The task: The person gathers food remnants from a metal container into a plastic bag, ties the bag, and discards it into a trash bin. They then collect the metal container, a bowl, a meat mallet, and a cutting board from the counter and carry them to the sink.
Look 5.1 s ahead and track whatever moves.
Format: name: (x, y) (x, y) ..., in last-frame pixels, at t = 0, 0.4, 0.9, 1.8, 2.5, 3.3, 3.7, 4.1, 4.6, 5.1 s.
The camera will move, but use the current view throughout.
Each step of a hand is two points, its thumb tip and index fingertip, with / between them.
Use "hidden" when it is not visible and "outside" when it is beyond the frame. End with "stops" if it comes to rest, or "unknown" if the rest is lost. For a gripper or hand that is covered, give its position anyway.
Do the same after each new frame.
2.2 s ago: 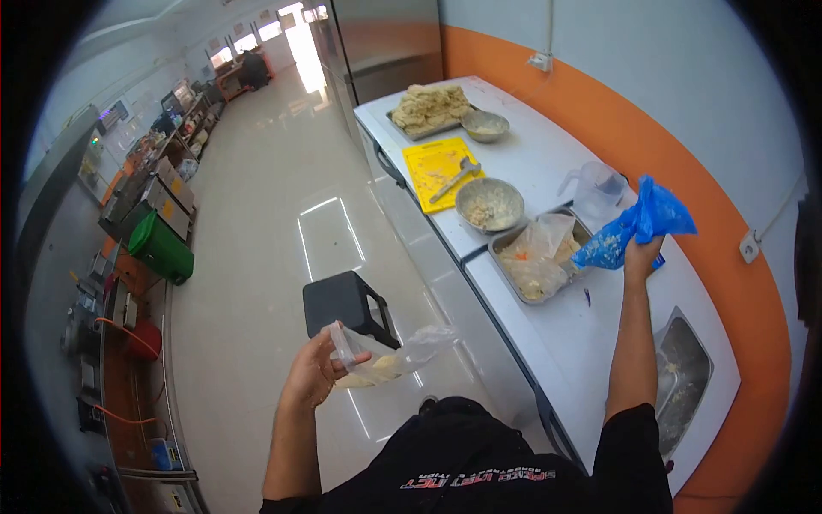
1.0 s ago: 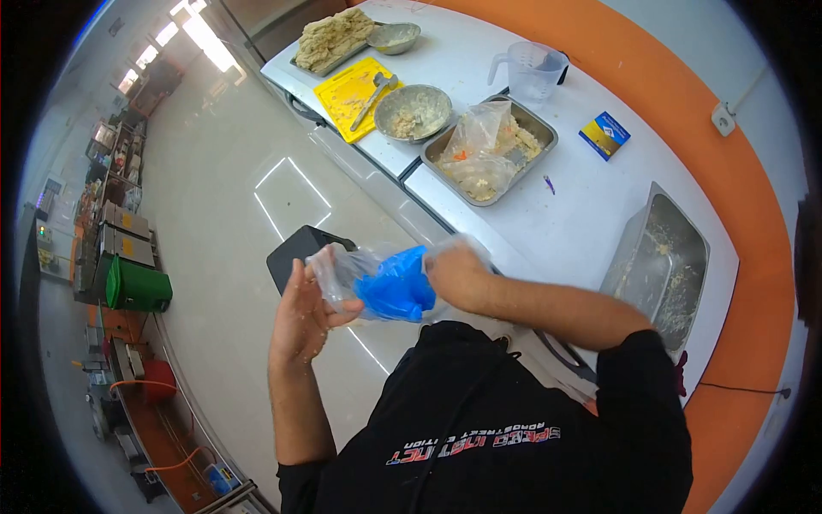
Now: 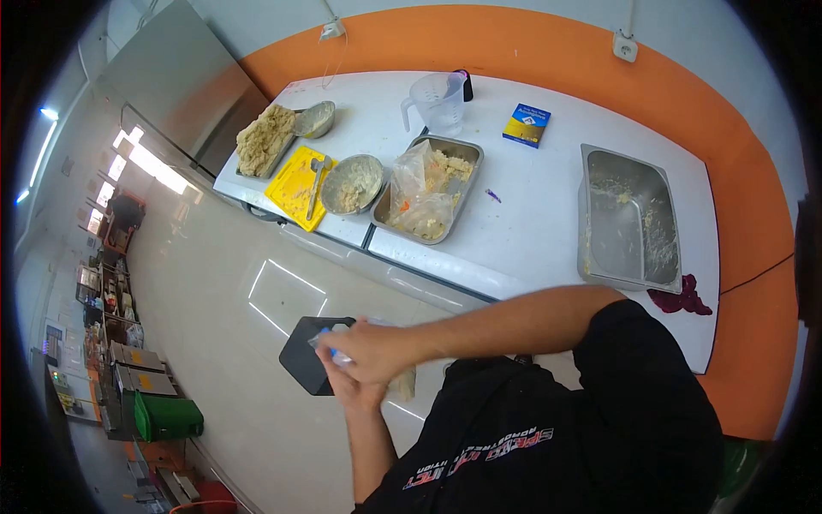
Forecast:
blue plastic bag: (329, 344) (383, 330) (376, 286) (521, 273) (529, 257) (526, 252) (536, 252) (470, 249) (547, 259) (437, 341)
clear plastic bag with dough scraps: (385, 366) (384, 334) (380, 285) (518, 268) (517, 249) (526, 238) (524, 239) (457, 235) (553, 272) (440, 344)
left hand: (325, 338)/(360, 318) (373, 327)/(382, 327) (371, 278)/(391, 273) (412, 200)/(423, 194) (429, 184)/(439, 178) (543, 228)/(526, 179) (528, 234)/(517, 205) (457, 216)/(445, 199) (489, 224)/(489, 210) (409, 316)/(409, 318)
right hand: (348, 361)/(328, 349) (423, 358)/(411, 348) (480, 306)/(480, 296) (611, 215)/(604, 203) (517, 237)/(514, 219) (510, 152)/(497, 140) (466, 124)/(457, 141) (439, 175)/(430, 163) (500, 246)/(491, 247) (426, 311)/(428, 306)

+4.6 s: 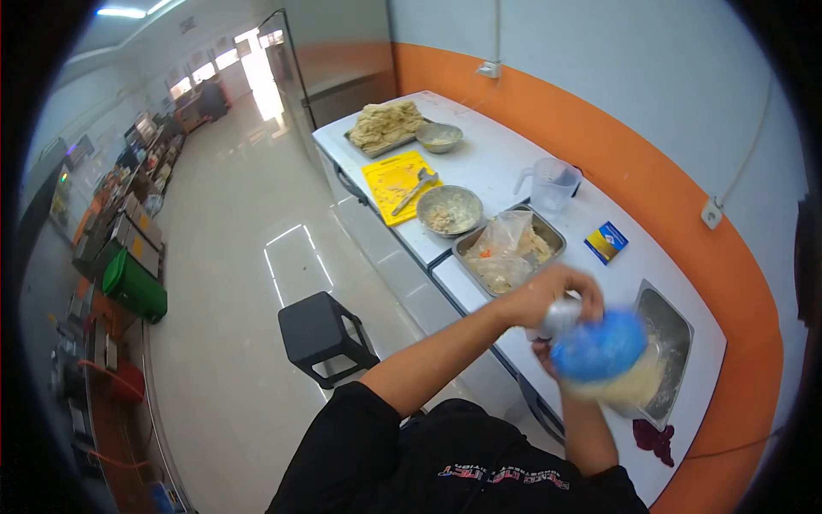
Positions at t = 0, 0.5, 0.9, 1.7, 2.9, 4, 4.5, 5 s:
blue plastic bag: (600, 344) (463, 374) (459, 399) outside hidden outside outside (156, 498)
clear plastic bag with dough scraps: (600, 356) (463, 378) (465, 404) outside hidden outside outside (157, 498)
left hand: (592, 296)/(594, 287) (449, 342)/(445, 344) (448, 404)/(461, 403) outside unknown
right hand: (561, 322)/(554, 320) (475, 344)/(478, 341) (456, 432)/(446, 420) outside unknown

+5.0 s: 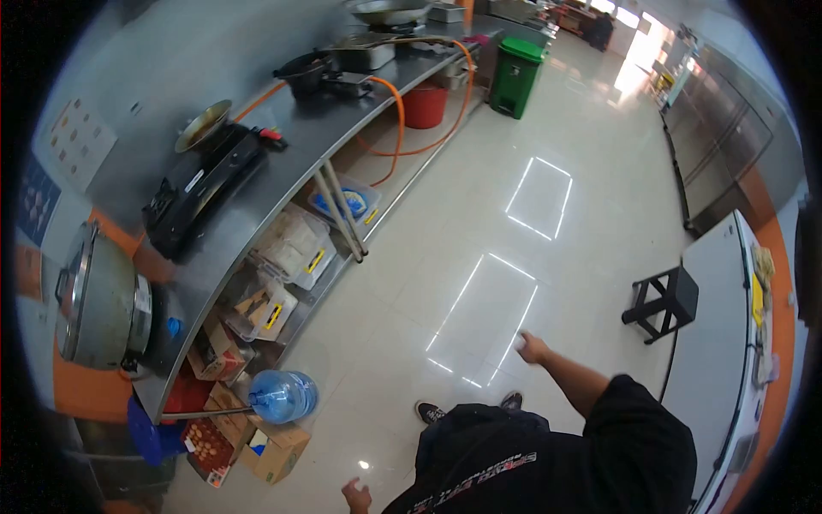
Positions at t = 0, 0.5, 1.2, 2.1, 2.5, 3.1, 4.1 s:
deep steel pan: hidden hidden hidden hidden hidden (767, 410) (741, 347)
left hand: (367, 483)/(357, 473) (467, 363)/(465, 353) (616, 301)/(610, 301) (723, 306)/(721, 305) (721, 314)/(719, 312) (766, 357)/(759, 359) (741, 328)/(738, 330)
right hand: (518, 348)/(521, 331) (606, 439)/(610, 433) (665, 426)/(663, 430) (703, 450)/(701, 448) unknown

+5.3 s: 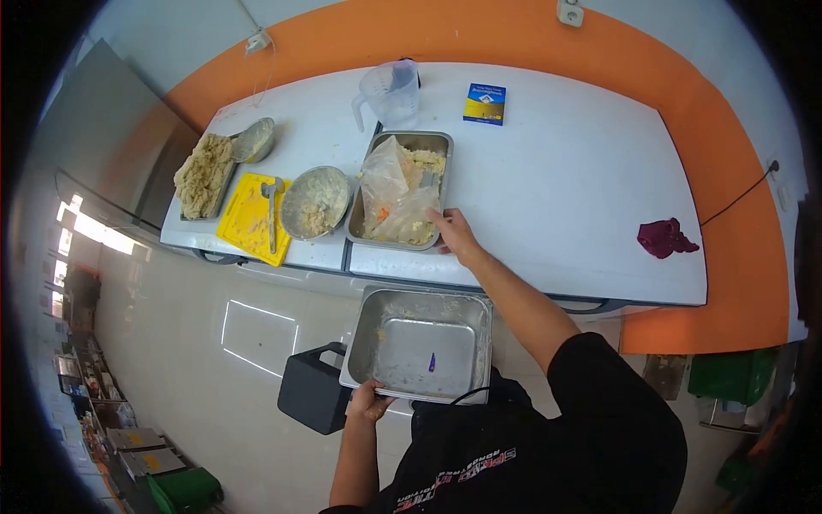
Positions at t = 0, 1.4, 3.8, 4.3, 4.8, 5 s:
deep steel pan: (420, 344) (483, 464) (719, 403) (724, 411) (729, 417) (720, 422)
shallow steel tray: (401, 190) outside hidden hidden (779, 383) (781, 374)
crumpled clear plastic with food scraps: (396, 193) (633, 509) (744, 454) (756, 432) (754, 378) (751, 380)
small purple wrapper: (432, 362) (469, 450) hidden hidden hidden hidden
left hand: (380, 381)/(385, 374) (432, 492)/(434, 485) (718, 420)/(713, 421) (725, 428)/(718, 429) (732, 431)/(725, 436) (724, 440)/(718, 443)
right hand: (433, 211)/(438, 217) outside unknown

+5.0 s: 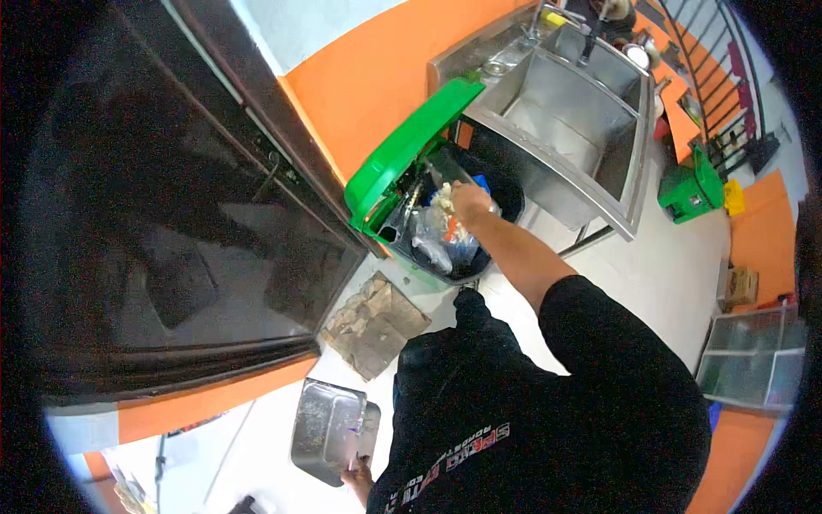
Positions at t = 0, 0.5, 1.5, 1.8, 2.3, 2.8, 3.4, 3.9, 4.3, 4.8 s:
deep steel pan: (333, 432) (341, 427) (333, 424) (336, 425) (333, 423) (339, 430) (392, 412) (450, 424) (438, 452) (410, 487)
shallow steel tray: (452, 190) (456, 179) (480, 211) (465, 216) (470, 203) (543, 211) (612, 145) (578, 159) (596, 148) hidden
small purple wrapper: hidden (362, 425) (354, 424) (355, 424) (353, 423) hidden hidden hidden hidden (393, 457)
green pedal bin with lid: (421, 195) (421, 195) (421, 195) (421, 195) (421, 195) (421, 195) (421, 195) (421, 195) (421, 195) (441, 222)
left hand: (358, 454)/(352, 460) (356, 449)/(360, 445) (348, 452)/(349, 442) (350, 452)/(354, 444) (348, 442)/(349, 440) (359, 446)/(360, 448) (420, 423)/(418, 427) (481, 439)/(484, 443) (478, 465)/(470, 463) (453, 504)/(446, 500)
right hand: (462, 178)/(468, 189) (459, 174)/(472, 179) (487, 216)/(489, 215) (493, 197)/(494, 198) (503, 200)/(504, 199) (592, 223)/(587, 208) (630, 170)/(629, 164) (580, 163)/(578, 167) (548, 108)/(543, 98) (500, 162)/(492, 155)

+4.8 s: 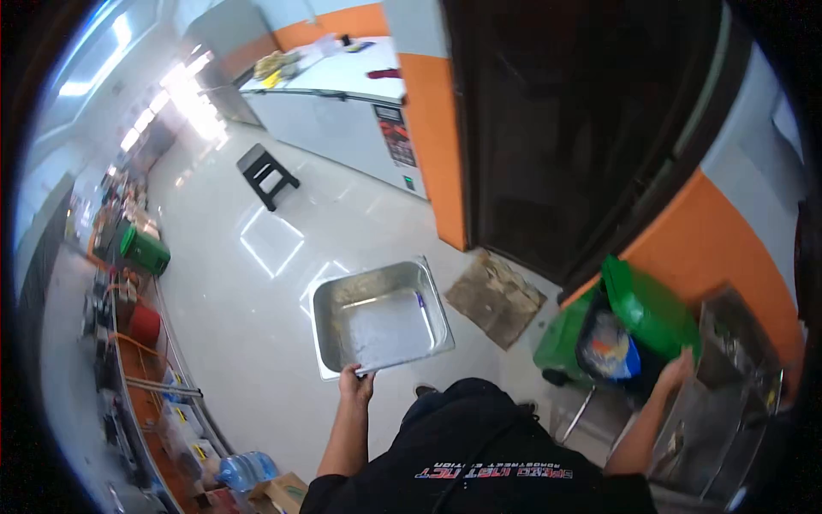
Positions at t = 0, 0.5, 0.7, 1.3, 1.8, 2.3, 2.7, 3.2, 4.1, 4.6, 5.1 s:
deep steel pan: (380, 317) (308, 304) (299, 270) (250, 227) (243, 173) (247, 136) (258, 124) (257, 118) (257, 112) (254, 110) (249, 108)
small purple wrapper: (420, 301) (333, 289) (324, 254) (268, 208) (259, 162) (263, 127) (272, 118) (268, 112) (269, 107) (267, 105) (261, 102)
green pedal bin with lid: (619, 329) (584, 333) (579, 279) (579, 279) hidden hidden hidden hidden hidden hidden hidden
large steel bowl with food residue: hidden (288, 70) (288, 70) (288, 70) (288, 70) (288, 70) (288, 70) (292, 70) (322, 58) stops
left hand: (356, 361)/(359, 355) (294, 334)/(298, 336) (286, 299)/(291, 303) (240, 247)/(246, 250) (231, 186)/(235, 191) (236, 146)/(240, 149) (244, 134)/(247, 136) (244, 125)/(246, 128) (243, 118)/(246, 121) (241, 115)/(243, 119) (238, 115)/(240, 117)
right hand: (683, 351)/(687, 343) (604, 381)/(612, 382) (561, 339)/(565, 343) (325, 145)/(327, 146) (359, 169)/(359, 172) (292, 85)/(294, 88) (281, 70)/(283, 73) (292, 67)/(294, 66) (279, 74)/(281, 74) (275, 70)/(277, 67) (280, 71)/(284, 71)

